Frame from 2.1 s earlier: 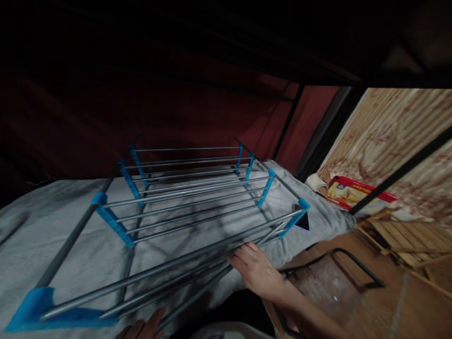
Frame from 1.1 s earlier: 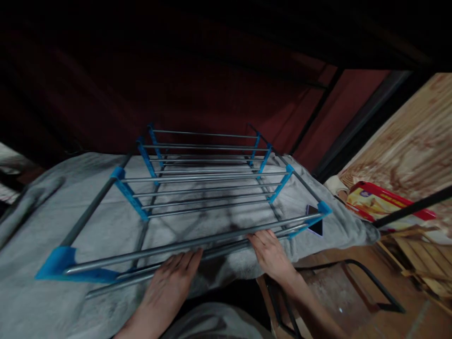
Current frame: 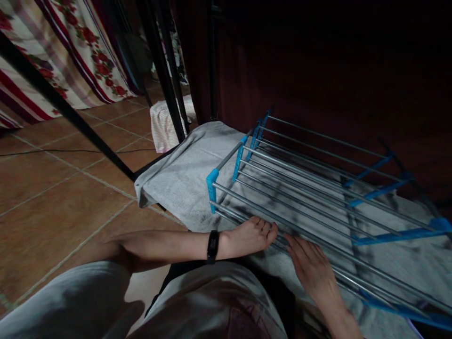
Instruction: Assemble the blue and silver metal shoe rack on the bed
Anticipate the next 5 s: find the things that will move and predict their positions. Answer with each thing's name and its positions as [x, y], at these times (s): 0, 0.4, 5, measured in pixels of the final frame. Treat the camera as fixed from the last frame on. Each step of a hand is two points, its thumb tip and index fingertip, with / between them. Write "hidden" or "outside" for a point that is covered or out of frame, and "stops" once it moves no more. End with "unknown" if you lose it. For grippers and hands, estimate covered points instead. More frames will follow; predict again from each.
silver metal rod: [290, 251] [286, 251] [282, 242]
left hand: [267, 234]/[276, 227] [264, 236]/[273, 230] [203, 177]/[216, 186]
right hand: [292, 252]/[284, 236] [282, 241]/[275, 224] [267, 237]/[257, 223]

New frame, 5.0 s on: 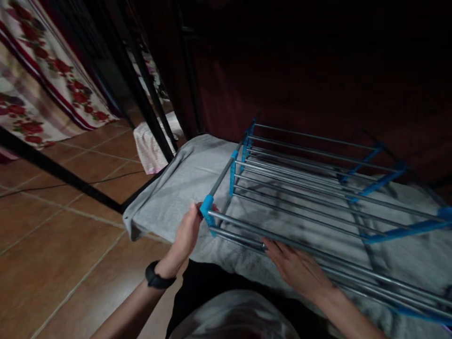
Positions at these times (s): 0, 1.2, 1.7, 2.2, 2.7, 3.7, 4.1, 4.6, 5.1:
blue and silver metal shoe rack: [300, 202] [293, 197] [293, 194] [294, 198] [298, 200] [303, 203] [302, 205] [309, 202] [312, 198]
silver metal rod: [293, 263] [288, 259] [290, 256] [294, 261] [297, 266] [299, 265] [299, 266] [303, 258] [300, 258]
left hand: [194, 206]/[211, 212] [206, 204]/[211, 221] [212, 202]/[221, 218] [216, 203]/[227, 220] [216, 204]/[228, 224] [216, 205]/[229, 227] [216, 205]/[229, 228] unknown
right hand: [275, 259]/[262, 244] [241, 238]/[231, 232] [246, 239]/[234, 233] unknown

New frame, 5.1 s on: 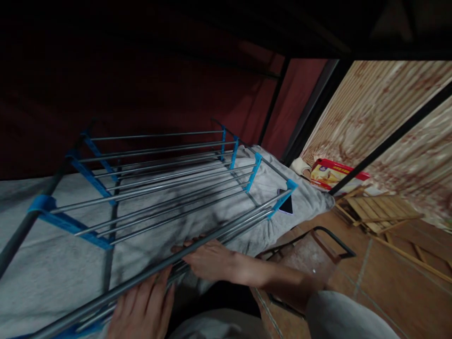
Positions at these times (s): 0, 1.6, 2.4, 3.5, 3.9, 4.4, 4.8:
blue and silver metal shoe rack: [184, 198] [152, 207] [175, 199] [178, 196] [179, 198] [181, 201] [184, 201]
left hand: [159, 304]/[174, 286] outside [75, 245]/[76, 225] [93, 229]/[95, 226] [92, 230]/[94, 228] [91, 230]/[94, 226] [90, 236]/[93, 227]
right hand: [189, 262]/[179, 261] [256, 213]/[247, 210] [117, 228]/[118, 228] [109, 225]/[109, 225] [112, 226]/[112, 226] [110, 225]/[111, 228] [124, 223]/[130, 221]

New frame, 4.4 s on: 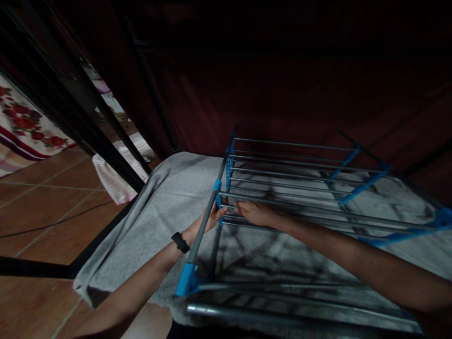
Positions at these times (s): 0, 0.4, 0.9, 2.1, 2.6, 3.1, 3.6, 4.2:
blue and silver metal shoe rack: [286, 215] [286, 214] [286, 215] [289, 217] [285, 209] [278, 207] stops
right hand: [236, 211]/[234, 212] [245, 214]/[245, 213] [242, 212]/[244, 213] outside outside/[443, 214] [439, 216]/[417, 215] [438, 215]/[414, 218] [436, 216]/[414, 221]

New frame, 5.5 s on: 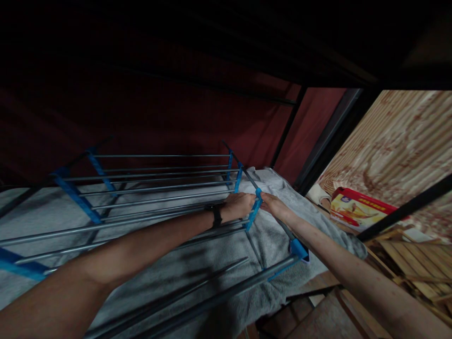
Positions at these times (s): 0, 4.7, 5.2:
blue and silver metal shoe rack: [177, 224] [167, 223] [171, 220]
right hand: [259, 193]/[255, 199] [285, 266]/[276, 262] [288, 274]/[287, 258]

